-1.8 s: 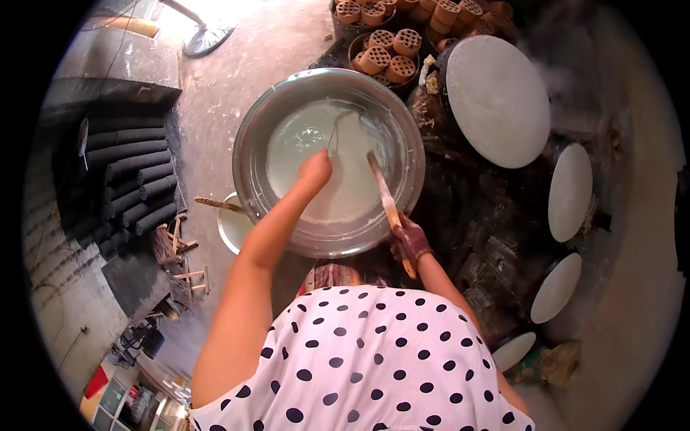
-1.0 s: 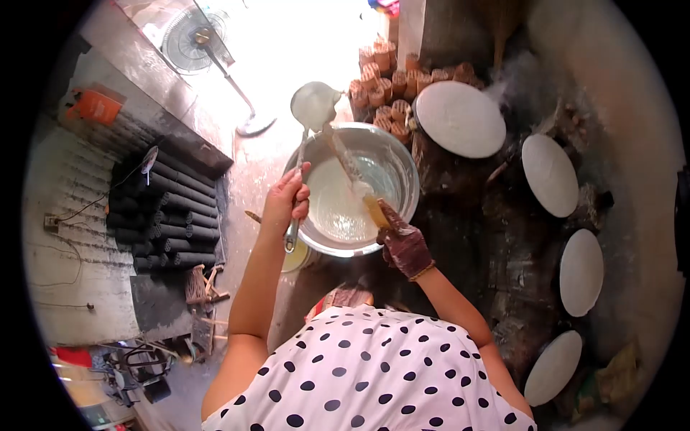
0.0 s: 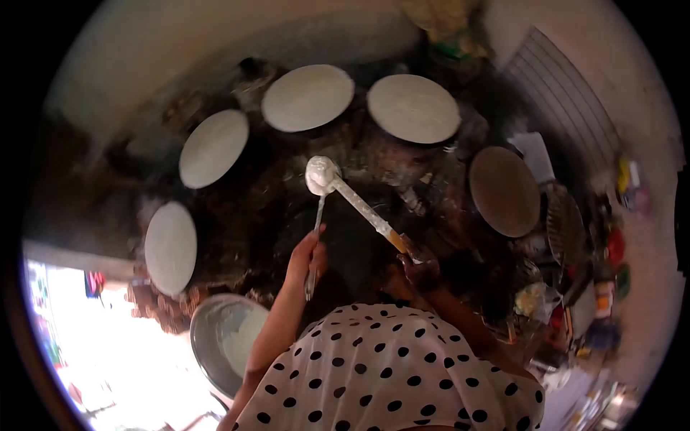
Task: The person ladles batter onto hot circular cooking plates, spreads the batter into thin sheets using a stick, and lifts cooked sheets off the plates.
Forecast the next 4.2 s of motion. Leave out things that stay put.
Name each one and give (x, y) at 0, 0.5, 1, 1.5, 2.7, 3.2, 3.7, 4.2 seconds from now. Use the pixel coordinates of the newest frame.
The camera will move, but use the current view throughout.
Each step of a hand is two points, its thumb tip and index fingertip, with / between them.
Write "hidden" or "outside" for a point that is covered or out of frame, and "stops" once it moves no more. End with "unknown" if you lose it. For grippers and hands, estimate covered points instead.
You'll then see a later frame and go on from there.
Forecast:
long-handled metal ladle: (321, 200) (522, 168) (539, 193) (518, 125) (486, 131) (475, 140) (470, 148) (460, 154)
long wooden spreading stick: (375, 220) (541, 236) (547, 242) (519, 210) (532, 212) (536, 199) (515, 192) (508, 191)
left hand: (313, 234)/(321, 225) (509, 175)/(511, 179) (529, 200)/(528, 202) (500, 138)/(500, 133) (463, 142)/(469, 146) (455, 154)/(461, 156) (451, 161)/(457, 163) (443, 168)/(448, 170)
right hand: (404, 256)/(406, 239) (527, 277)/(537, 269) (519, 265)/(530, 263) (497, 223)/(503, 225) (519, 231)/(522, 230) (529, 220)/(530, 221) (515, 226)/(518, 219) (521, 226)/(522, 219)

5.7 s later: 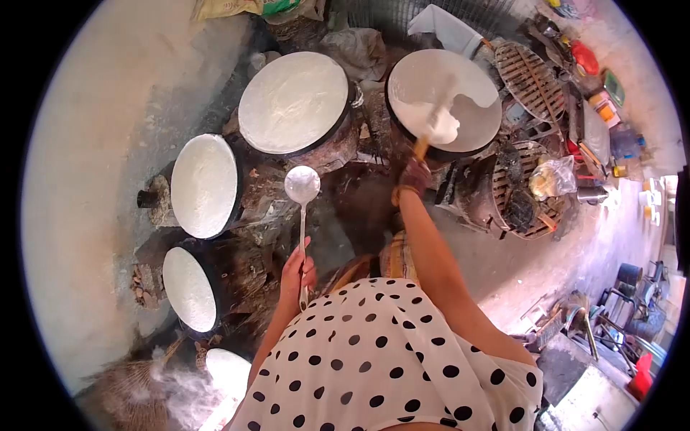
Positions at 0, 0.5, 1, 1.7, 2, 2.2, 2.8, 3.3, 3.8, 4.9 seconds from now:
long-handled metal ladle: (303, 213) (288, 216) (316, 201) (409, 178) (420, 174) (422, 170) (424, 178) (440, 128) (445, 127) (232, 291)
long wooden spreading stick: (430, 126) (449, 141) (465, 139) (466, 147) (493, 114) (489, 121) (478, 130) (495, 142) (484, 135) (342, 89)
thin round white sheet: (293, 102) (293, 102) (293, 102) (293, 102) (293, 102) (293, 102) (293, 102) (293, 102) (293, 102) (271, 113)
left hand: (300, 253)/(308, 241) (283, 255)/(292, 242) (308, 243)/(316, 229) (404, 224)/(408, 210) (418, 220)/(420, 207) (420, 218)/(422, 204) (419, 219)/(421, 207) (441, 154)/(441, 150) (440, 167)/(444, 159) (255, 333)/(253, 318)
right hand: (411, 155)/(409, 158) (441, 179)/(438, 184) (463, 180)/(460, 182) (483, 175)/(483, 172) (501, 142)/(502, 143) (499, 147)/(496, 138) (491, 156)/(489, 145) (496, 175)/(496, 162) (480, 172)/(481, 157) (363, 131)/(372, 134)

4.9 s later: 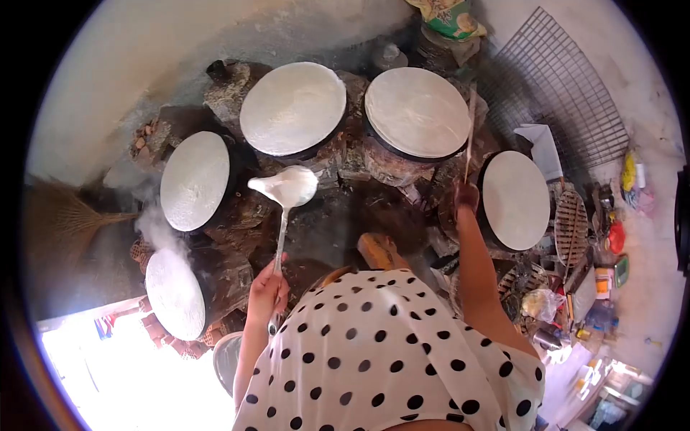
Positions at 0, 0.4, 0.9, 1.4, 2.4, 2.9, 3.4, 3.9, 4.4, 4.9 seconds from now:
long-handled metal ladle: (285, 218) (273, 197) (255, 188) (217, 205) (213, 222) (221, 236) (231, 169) (334, 120) (460, 115) (357, 210)
long wooden spreading stick: (470, 140) (492, 115) (424, 142) (307, 123) (260, 159) (248, 142) outside (615, 224) (561, 197) (495, 131)
thin round white sheet: (293, 109) (293, 109) (293, 109) (293, 109) (286, 106) (280, 99) (376, 8) (588, 150) (563, 166) (560, 173)
thin round white sheet: (418, 111) (413, 109) (383, 90) stops
left hand: (278, 273)/(285, 257) (256, 240)/(268, 229) (249, 222)/(259, 211) (226, 238)/(231, 228) (222, 250)/(226, 240) (228, 266)/(231, 251) (229, 213)/(236, 200) (306, 147)/(321, 141) (447, 138)/(454, 135) (378, 279)/(368, 253)
right hand: (461, 180)/(461, 186) (468, 149)/(471, 154) (419, 162)/(411, 161) (318, 152)/(322, 160) (286, 153)/(279, 135) (278, 120)/(276, 116) outside (600, 203)/(597, 202) (541, 183)/(542, 188) (485, 157)/(481, 158)

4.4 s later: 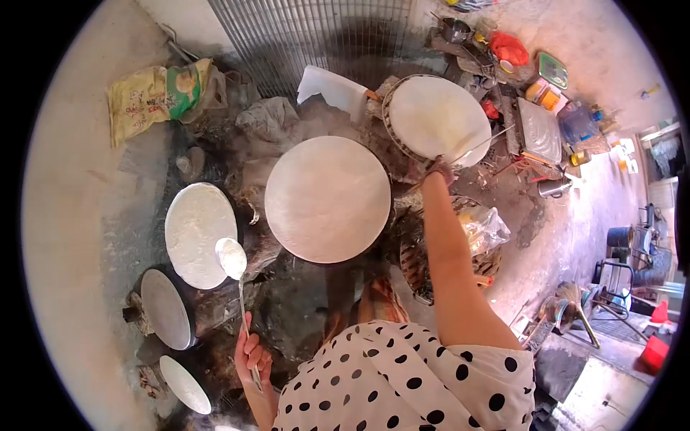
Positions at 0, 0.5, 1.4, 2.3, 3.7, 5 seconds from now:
long-handled metal ladle: (240, 287) (242, 407) outside outside (229, 426) (133, 336)
long wooden spreading stick: (466, 152) (313, 201) outside outside (247, 398) (174, 301)
left hand: (241, 334)/(248, 316) outside/(267, 419) outside outside outside/(239, 430) (154, 351)/(144, 346)
right hand: (430, 161)/(437, 162) (325, 235)/(328, 231) outside outside (273, 393)/(257, 393) (188, 317)/(191, 309)

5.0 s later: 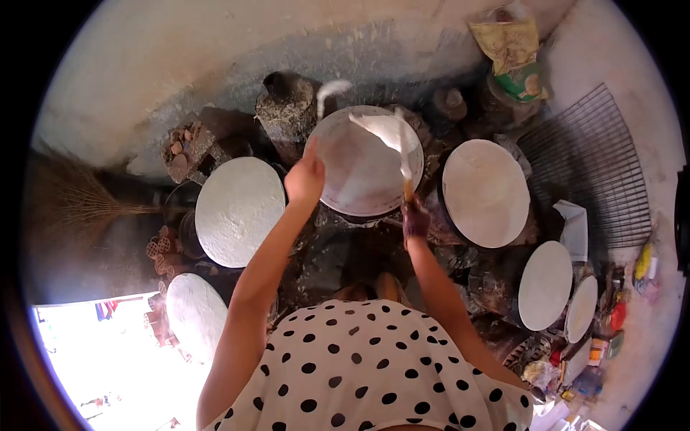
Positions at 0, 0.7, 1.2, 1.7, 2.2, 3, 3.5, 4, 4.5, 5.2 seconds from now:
long-handled metal ladle: (321, 112) (284, 214) (285, 217) (291, 232) (293, 238) (288, 242) (292, 250) (304, 277) (313, 280) (275, 319)
long wooden spreading stick: (405, 167) (387, 152) (387, 149) (387, 144) (379, 143) (371, 147) (374, 163) (376, 153) (348, 195) (370, 203)
left hand: (319, 161)/(313, 138) (285, 254)/(289, 240) (289, 259)/(291, 244) (300, 274)/(300, 259) (303, 280)/(303, 264) (299, 279)/(298, 265) (305, 285)/(305, 271) (320, 311)/(317, 299) (322, 313)/(321, 301) (286, 351)/(285, 338)
right hand: (403, 199)/(405, 194) (388, 182)/(392, 183) (396, 179)/(395, 175) (405, 169)/(407, 168) (404, 167)/(405, 159) (402, 157)/(400, 150) (406, 157)/(402, 159) (410, 146)/(405, 147) (368, 227)/(371, 231) (376, 239)/(379, 248)

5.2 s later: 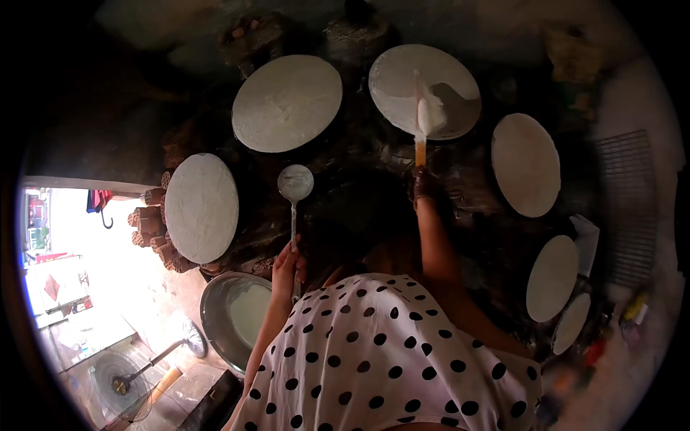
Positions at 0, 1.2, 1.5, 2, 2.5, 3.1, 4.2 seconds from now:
long-handled metal ladle: (294, 210) (362, 155) (366, 150) (375, 155) (411, 99) (412, 90) (468, 173)
long wooden spreading stick: (420, 131) (469, 116) (469, 118) (456, 116) (469, 127) (435, 129) (562, 170)
left hand: (294, 250)/(297, 236) (355, 198)/(360, 185) (359, 195)/(364, 181) (365, 195)/(369, 184) (409, 120)/(411, 121) (396, 112)/(404, 110) (445, 211)/(453, 206)
right hand: (417, 166)/(415, 179) (472, 146)/(468, 155) (475, 138)/(473, 131) (454, 148)/(461, 138) (473, 159)/(472, 164) (455, 161)/(453, 158) (543, 206)/(546, 204)

